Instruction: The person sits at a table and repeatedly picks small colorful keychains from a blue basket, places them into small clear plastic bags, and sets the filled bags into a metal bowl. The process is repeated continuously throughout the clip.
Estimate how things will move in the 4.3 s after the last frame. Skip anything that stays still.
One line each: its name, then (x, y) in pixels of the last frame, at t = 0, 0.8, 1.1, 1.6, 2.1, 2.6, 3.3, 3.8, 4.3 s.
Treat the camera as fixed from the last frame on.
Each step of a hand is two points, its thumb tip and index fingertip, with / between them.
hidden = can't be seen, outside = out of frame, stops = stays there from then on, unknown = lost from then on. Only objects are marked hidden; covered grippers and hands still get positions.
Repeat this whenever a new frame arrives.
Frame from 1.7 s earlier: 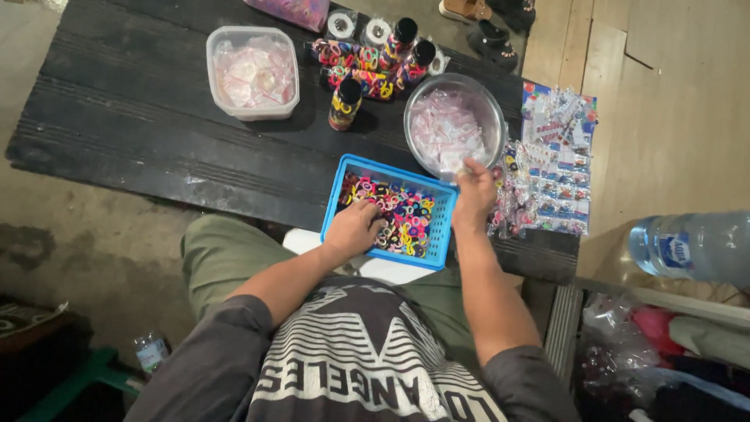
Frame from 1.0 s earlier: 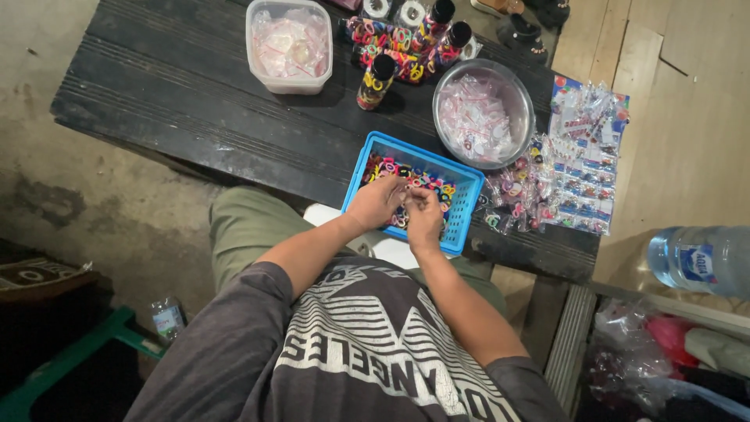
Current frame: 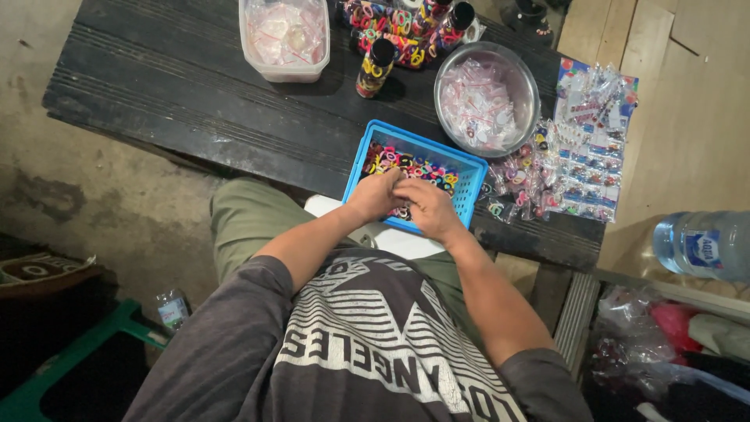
right hand: (415, 203)/(392, 193) (401, 206)/(397, 203) (398, 210)/(397, 205) (403, 204)/(393, 202) (406, 198)/(395, 195) (418, 195)/(412, 191) (415, 192)/(418, 187) (411, 182)/(409, 192) (424, 196)/(422, 185)

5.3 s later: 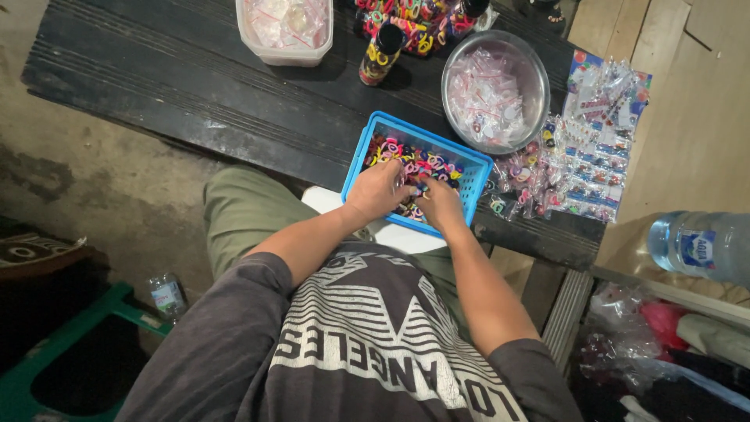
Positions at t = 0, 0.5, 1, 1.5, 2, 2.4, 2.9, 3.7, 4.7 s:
right hand: (418, 202)/(419, 180) (430, 192)/(432, 182) (430, 194)/(426, 181) (417, 196)/(420, 194) (428, 185)/(426, 184) (427, 190)/(425, 181) (402, 200)/(392, 193) (415, 193)/(409, 181) (421, 187)/(427, 182)

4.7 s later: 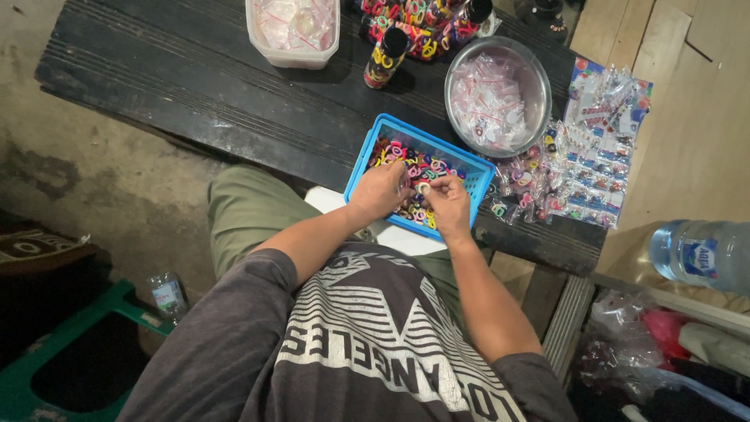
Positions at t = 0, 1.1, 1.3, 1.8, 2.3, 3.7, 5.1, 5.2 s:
left hand: (411, 194)/(400, 178) (402, 189)/(400, 181) (405, 191)/(401, 179) (407, 185)/(401, 179) (409, 186)/(402, 180) (405, 193)/(416, 159) (414, 180)/(412, 176) (416, 188)/(413, 180)
right hand: (425, 188)/(431, 183) (410, 201)/(401, 185) (429, 194)/(423, 183) (424, 192)/(420, 188) (420, 184)/(427, 180) (432, 190)/(431, 184) (423, 190)/(426, 179) (424, 191)/(426, 181)

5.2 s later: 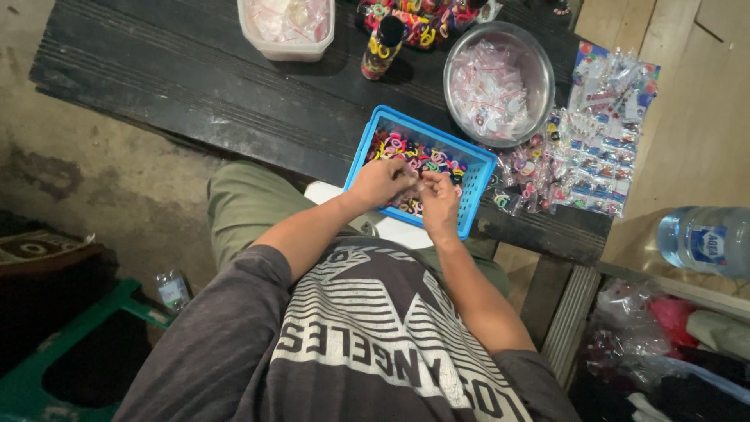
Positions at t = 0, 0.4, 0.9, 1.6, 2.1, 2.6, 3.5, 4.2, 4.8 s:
small clear plastic bag: (415, 184) (412, 186) (559, 160) hidden hidden hidden hidden hidden hidden
small clear plastic bag: hidden hidden hidden hidden hidden (477, 112) (500, 122) (418, 165) (416, 171)
left hand: (412, 183)/(409, 174) (410, 187)/(408, 169) (411, 180)/(410, 165) (413, 178)/(411, 165) (413, 178)/(410, 167) (414, 178)/(412, 167) (414, 180)/(409, 172) (431, 202)/(425, 144) (424, 192)/(417, 162)
right hand: (420, 185)/(422, 175) (415, 187)/(416, 182) (561, 170)/(565, 169) (476, 119)/(476, 125) (477, 117)/(488, 103) (475, 120)/(477, 103) (507, 129)/(499, 123) (426, 165)/(426, 161) (405, 167)/(410, 166)

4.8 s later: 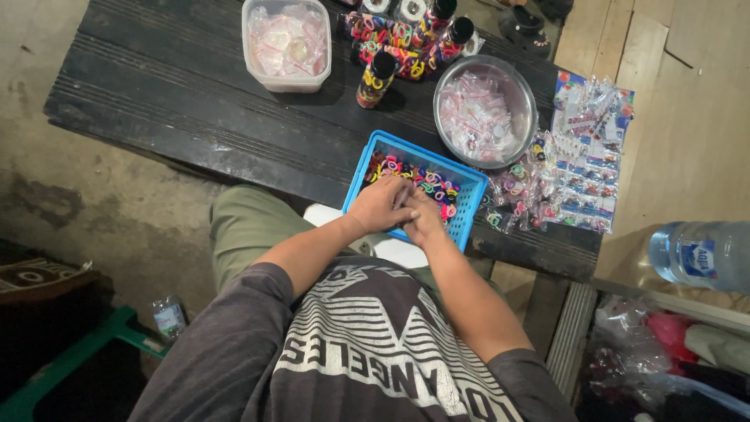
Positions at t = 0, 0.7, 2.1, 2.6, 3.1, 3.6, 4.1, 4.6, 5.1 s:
small clear plastic bag: (408, 197) (407, 198) (401, 207) (398, 207) (399, 210) (400, 208) (398, 193) stops
left hand: (416, 217)/(409, 188) (413, 211)/(396, 194) (398, 206)/(400, 199) (396, 205)/(400, 195) (398, 211)/(397, 202) (397, 205)/(395, 197) (408, 202)/(398, 186) stops
right hand: (397, 193)/(402, 192) (423, 201)/(414, 196) (397, 217)/(394, 206) (393, 218)/(398, 198) (395, 219)/(395, 208) (404, 218)/(398, 204) (405, 204)/(397, 201) (408, 208)/(393, 211) (416, 200)/(418, 189)

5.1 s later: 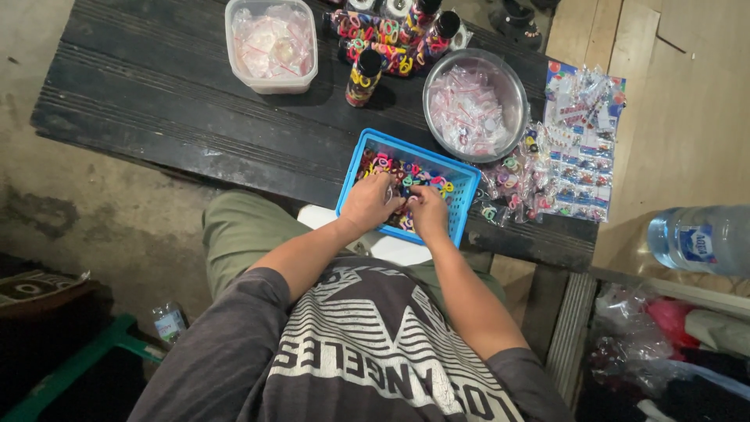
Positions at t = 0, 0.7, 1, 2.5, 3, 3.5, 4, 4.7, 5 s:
right hand: (409, 201)/(411, 189) (410, 196)/(409, 190) (416, 196)/(415, 189) (393, 207)/(387, 201) (391, 204)/(382, 202) (389, 212)/(388, 213) (391, 209)/(392, 208) (397, 205)/(389, 201) (422, 193)/(432, 182)

